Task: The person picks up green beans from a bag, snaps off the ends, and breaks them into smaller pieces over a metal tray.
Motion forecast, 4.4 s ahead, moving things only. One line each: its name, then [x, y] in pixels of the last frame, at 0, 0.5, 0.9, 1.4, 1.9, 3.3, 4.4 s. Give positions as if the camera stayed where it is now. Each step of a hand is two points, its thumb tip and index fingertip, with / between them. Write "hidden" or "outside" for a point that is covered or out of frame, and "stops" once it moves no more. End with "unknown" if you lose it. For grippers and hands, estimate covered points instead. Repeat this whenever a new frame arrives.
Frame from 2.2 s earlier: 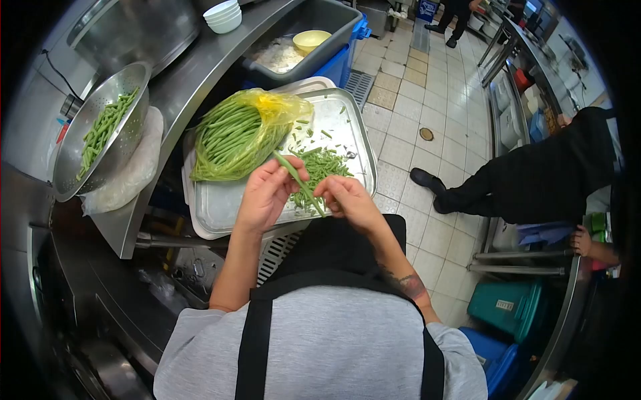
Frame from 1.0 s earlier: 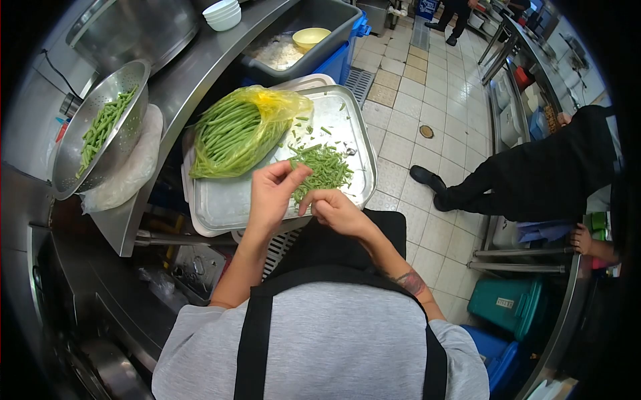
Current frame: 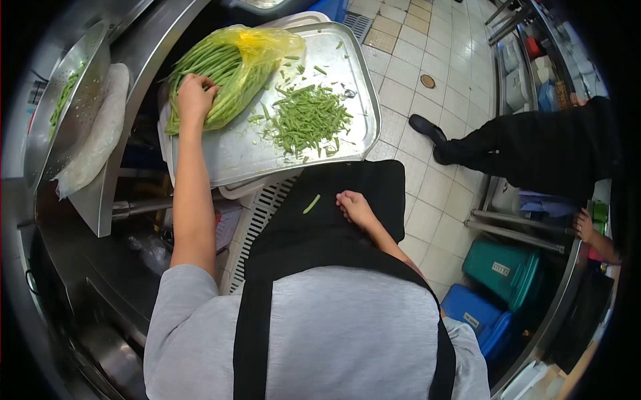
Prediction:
green bean: [319, 171] [323, 183] [326, 193] hidden hidden [345, 152] hidden
green bean: hidden hidden [170, 77] [244, 123] [300, 170] [275, 122] [285, 147]
left hand: [216, 89]/[210, 84] [213, 88]/[209, 86] [150, 96]/[150, 88] [218, 140]/[227, 130] [302, 165]/[305, 161] [262, 118]/[274, 113] [289, 151]/[288, 154]
right hand: [338, 196]/[339, 204] [307, 208]/[311, 199] [317, 179]/[310, 183] [286, 119]/[284, 104] [314, 115]/[313, 110] [325, 150]/[316, 149] [307, 161]/[296, 173]

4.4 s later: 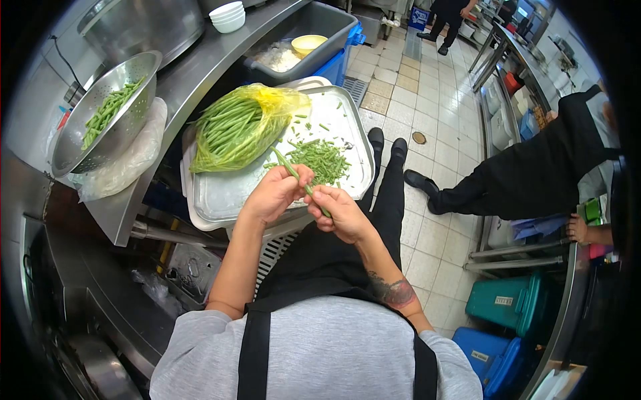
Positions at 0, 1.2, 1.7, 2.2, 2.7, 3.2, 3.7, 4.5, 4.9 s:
green bean: hidden [342, 185] [338, 194] [334, 189] [330, 183] [349, 164] [339, 180] [323, 205] [327, 206]
green bean: [299, 180] [305, 178] [292, 169] [306, 192] [316, 205] [282, 173] [301, 180] [321, 193] hidden
left hand: [302, 183]/[301, 185] [291, 168]/[295, 161] [267, 146]/[274, 141] [306, 171]/[312, 168] [310, 189]/[316, 185] [270, 164]/[276, 159] [292, 166]/[298, 161] [320, 195]/[317, 188] [321, 196]/[317, 194]
right hand: [316, 192]/[307, 201] [338, 171]/[332, 162] [320, 194]/[324, 192] [310, 210]/[314, 206] [316, 183]/[318, 182] [333, 161]/[342, 162] [308, 179]/[303, 192] [324, 176]/[311, 186] [335, 178]/[320, 185]

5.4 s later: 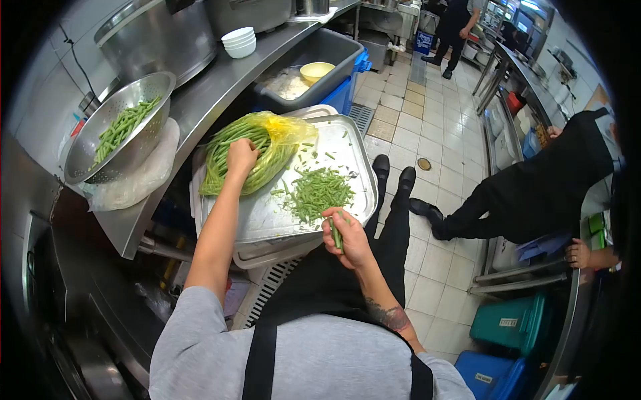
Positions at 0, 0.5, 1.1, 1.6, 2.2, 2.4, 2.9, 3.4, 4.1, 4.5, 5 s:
green bean: [335, 234] [350, 194] [362, 198] [363, 199] [349, 202] [341, 212] [386, 190] [318, 220] [334, 228] [332, 229] [328, 234]
green bean: hidden [306, 174] [324, 200] [335, 206] [294, 184] [297, 187] [330, 191] [306, 172] [317, 214] [318, 214] [313, 215]
left hand: [258, 152]/[253, 152] [285, 180]/[287, 178] [308, 205]/[308, 200] [328, 216]/[329, 211] [278, 174]/[288, 171] [282, 177]/[288, 172] [315, 203]/[316, 192] [288, 181]/[293, 174] [314, 201]/[323, 193] [313, 201]/[321, 191] [314, 217]/[325, 206]
right hand: [336, 213]/[325, 215] [337, 187]/[325, 184] [344, 192]/[338, 187] [343, 198]/[341, 207] [333, 200]/[330, 197] [327, 209]/[324, 214] [375, 175]/[363, 182] [308, 217]/[308, 212] [320, 208]/[309, 221] [319, 214]/[312, 216] [316, 211]/[312, 211]

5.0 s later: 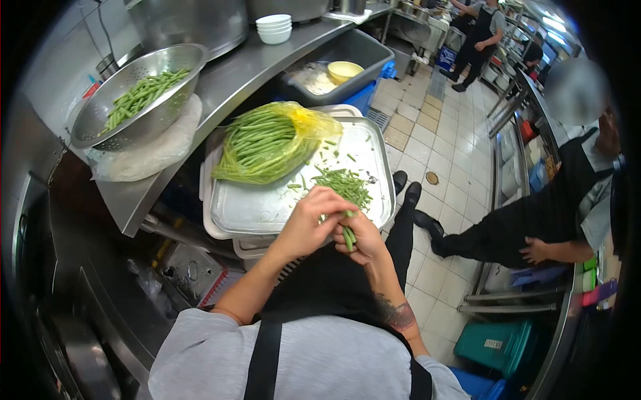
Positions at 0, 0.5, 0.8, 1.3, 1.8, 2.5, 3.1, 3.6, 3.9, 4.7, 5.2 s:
green bean: [349, 237] [329, 176] [153, 50] hidden hidden hidden hidden hidden hidden hidden hidden
green bean: [338, 216] [237, 188] [160, 167] [196, 145] hidden hidden hidden hidden hidden hidden hidden
green bean: hidden hidden hidden hidden hidden hidden hidden [295, 217] [300, 220] [268, 213] [284, 207]
left hand: [340, 218]/[353, 210] [283, 205]/[292, 194] [160, 174]/[150, 153] [192, 149]/[195, 130] [153, 112]/[153, 93] [265, 132]/[267, 125] [246, 137]/[247, 130] [271, 219]/[279, 206] [278, 229]/[283, 218] [244, 192]/[251, 186] [258, 190]/[262, 184]
right hand: [340, 212]/[335, 212] [325, 150]/[314, 147] [131, 29]/[148, 24] [225, 148]/[224, 137] [339, 106]/[337, 93] [572, 313]/[528, 318] [575, 349]/[579, 321] [320, 225]/[323, 221] [326, 231]/[334, 230] [333, 221]/[337, 221] [321, 236]/[318, 235]

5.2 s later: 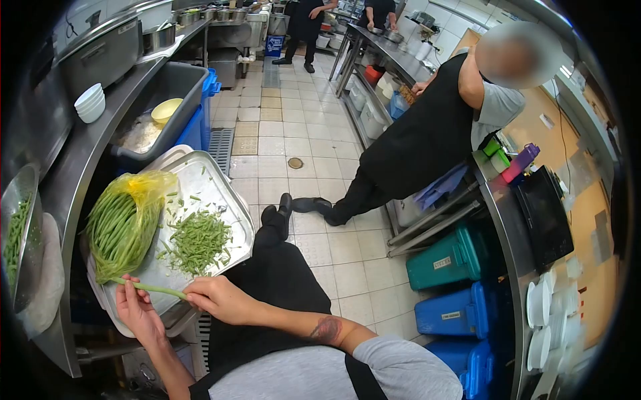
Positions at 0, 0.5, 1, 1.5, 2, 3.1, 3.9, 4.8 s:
green bean: [150, 288] [160, 279] [171, 276] [185, 279] [186, 280] [194, 293] [176, 295] [198, 318]
left hand: [125, 283]/[126, 275] [179, 283]/[178, 275] [185, 284]/[186, 270] [188, 303]/[196, 285] [184, 298]/[194, 285] [185, 288]/[185, 284] [164, 293]/[163, 286] [188, 297]/[192, 301]
right hand: [190, 298]/[190, 296] [201, 288]/[201, 291] [208, 289]/[204, 284] [216, 247]/[214, 244] [204, 238]/[195, 218] [206, 299]/[193, 303] [224, 260]/[213, 250] [209, 250]/[214, 252]

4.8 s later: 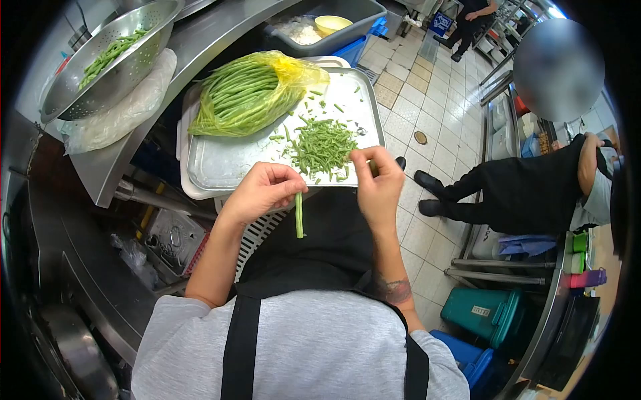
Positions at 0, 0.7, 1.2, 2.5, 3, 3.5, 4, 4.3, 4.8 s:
green bean: [298, 213] [301, 201] [310, 198] [329, 215] [349, 198] [375, 175] [412, 164] hidden hidden
green bean: hidden hidden hidden hidden [320, 142] [337, 190] [245, 121] [268, 130] [289, 147]
left hand: [303, 186]/[303, 193] [302, 171]/[304, 177] [312, 181]/[311, 183] [250, 86]/[251, 79] [321, 153]/[329, 128] [344, 174]/[341, 168] [208, 116]/[218, 114] [227, 114]/[242, 112] [280, 135]/[291, 133]
right hand: [356, 156]/[358, 161] [306, 199]/[286, 200] [314, 200]/[299, 200] [322, 190]/[321, 202] [348, 155]/[350, 138] [354, 154]/[356, 151] [403, 143]/[395, 143] [343, 135]/[341, 126] [316, 178]/[316, 175]

